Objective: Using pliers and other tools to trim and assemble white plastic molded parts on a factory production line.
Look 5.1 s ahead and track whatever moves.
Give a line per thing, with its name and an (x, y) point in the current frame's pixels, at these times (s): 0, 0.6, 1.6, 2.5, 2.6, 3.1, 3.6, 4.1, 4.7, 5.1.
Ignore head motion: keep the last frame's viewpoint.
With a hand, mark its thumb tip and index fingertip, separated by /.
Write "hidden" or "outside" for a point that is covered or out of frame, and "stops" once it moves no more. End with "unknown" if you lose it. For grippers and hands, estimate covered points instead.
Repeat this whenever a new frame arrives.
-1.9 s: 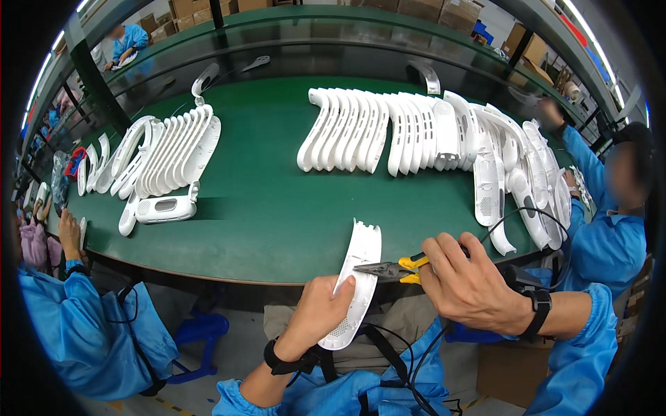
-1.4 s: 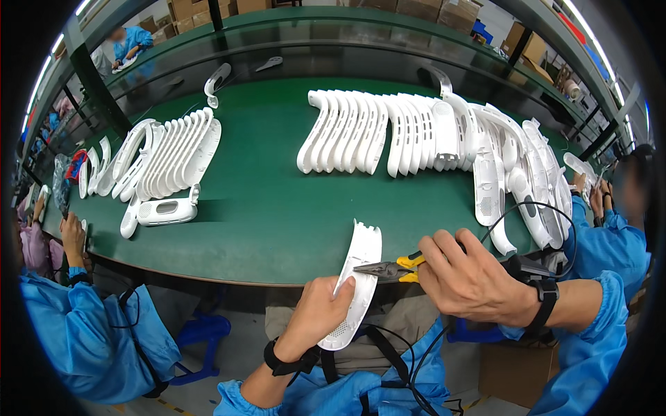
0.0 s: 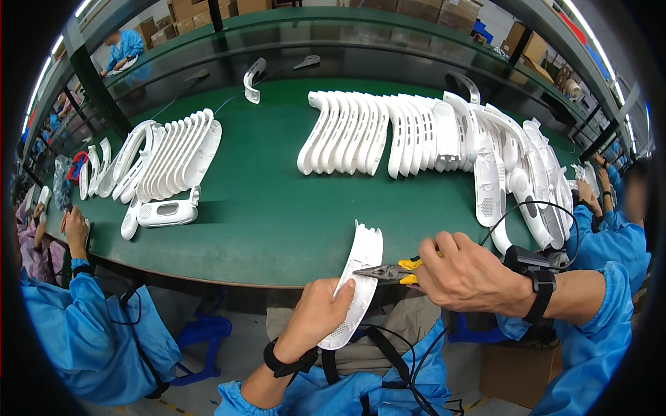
white curved plastic shell with grille: (357, 285) (361, 280) (365, 270) (366, 274) (366, 274) (367, 273) (368, 274) (367, 274) (372, 274) (372, 269)
yellow-handled needle-nose pliers: (404, 272) (404, 289) (406, 292) (420, 288) (418, 286) (412, 288) (421, 295) (420, 288) (431, 294) (419, 293)
left hand: (353, 281)/(348, 301) (355, 289)/(346, 303) (364, 288)/(365, 298) (363, 288)/(364, 291) (363, 290)/(363, 291) (367, 293)/(366, 291) (368, 298)/(368, 295) stops
right hand: (437, 274)/(446, 263) (406, 296)/(429, 317) (391, 269)/(391, 290) (414, 261)/(407, 283) (409, 260)/(403, 282) (404, 269)/(399, 286) (412, 271)/(411, 290) (409, 264)/(408, 284) (425, 270)/(417, 287) (408, 269)/(405, 286)

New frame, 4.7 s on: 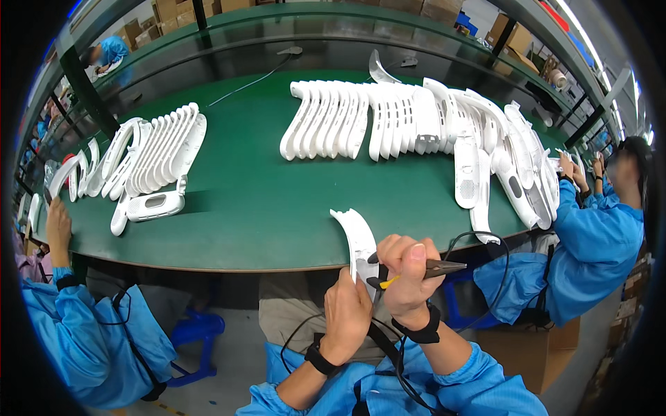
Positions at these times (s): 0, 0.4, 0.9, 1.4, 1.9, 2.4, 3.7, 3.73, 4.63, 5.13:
white curved plastic shell with grille: (362, 256) (362, 251) (361, 258) (360, 254) (366, 249) (369, 252) (352, 265) (350, 267) stops
yellow-handled needle-nose pliers: (421, 270) (409, 270) (416, 233) (415, 256) (413, 261) (438, 283) (416, 310) (414, 313) (397, 323) (397, 323)
right hand: (413, 245)/(407, 264) (397, 244)/(395, 264) (421, 210)/(412, 235) (405, 234)/(401, 256) (412, 243)/(408, 262) (413, 251)/(411, 266) (407, 323)/(414, 316) (403, 330)/(408, 327) (404, 328)/(389, 339) (404, 327)/(389, 338)

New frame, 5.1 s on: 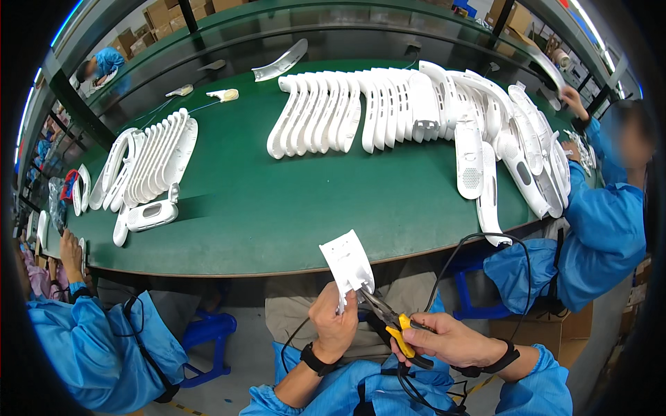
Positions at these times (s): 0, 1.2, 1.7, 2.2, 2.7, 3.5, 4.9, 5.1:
white curved plastic shell with grille: (351, 270) (356, 258) (354, 270) (335, 269) (323, 249) hidden (316, 248) (324, 233)
yellow-handled needle-nose pliers: (398, 326) (396, 312) (399, 328) (409, 332) (512, 328) (424, 331) (466, 110) (489, 118)
white curved plastic shell: (489, 196) (489, 196) (489, 196) (489, 196) (489, 196) (429, 324) (470, 84) (493, 85)
left hand: (351, 288)/(349, 287) (358, 286)/(357, 280) (345, 291)/(346, 285) (342, 289)/(340, 285) (340, 258)/(336, 262) (304, 188)/(290, 197) (325, 240)/(324, 226) (335, 236)/(330, 219)
right hand: (404, 330)/(390, 341) (392, 329)/(403, 329) (412, 327)/(413, 358) (417, 317)/(411, 356) (511, 331)/(505, 335) (426, 339)/(425, 335) (480, 107)/(479, 101) (487, 127)/(493, 103)

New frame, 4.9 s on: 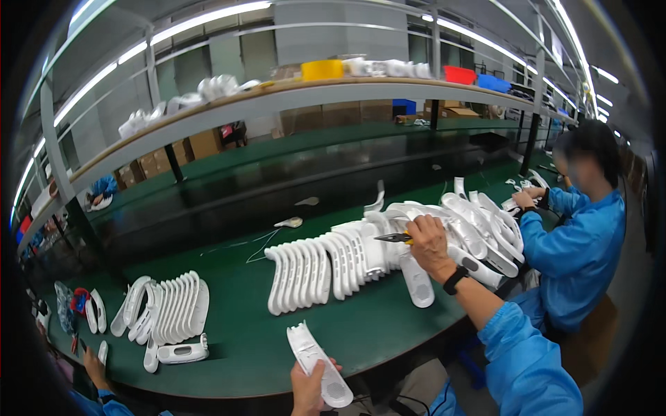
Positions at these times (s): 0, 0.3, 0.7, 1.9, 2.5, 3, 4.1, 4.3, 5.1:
white curved plastic shell with grille: (317, 366) (321, 355) (332, 363) (335, 351) (360, 346) (316, 366) (349, 372) stops
yellow-handled needle-nose pliers: (406, 239) (426, 236) (400, 338) (377, 356) (389, 351) (326, 407) (387, 385) stops
white curved plastic shell: (408, 212) (426, 205) hidden hidden hidden hidden hidden hidden hidden
left hand: (322, 360)/(321, 351) (329, 356)/(323, 345) (331, 366)/(328, 355) (340, 366)/(332, 356) (346, 368)/(343, 362) (324, 356)/(331, 363) (358, 379)/(366, 378) stops
right hand: (416, 232)/(414, 228) (427, 243)/(426, 223) (407, 354)/(411, 337) (392, 362)/(398, 356) (409, 346)/(415, 342) outside/(370, 415) (390, 399)/(382, 376) stops

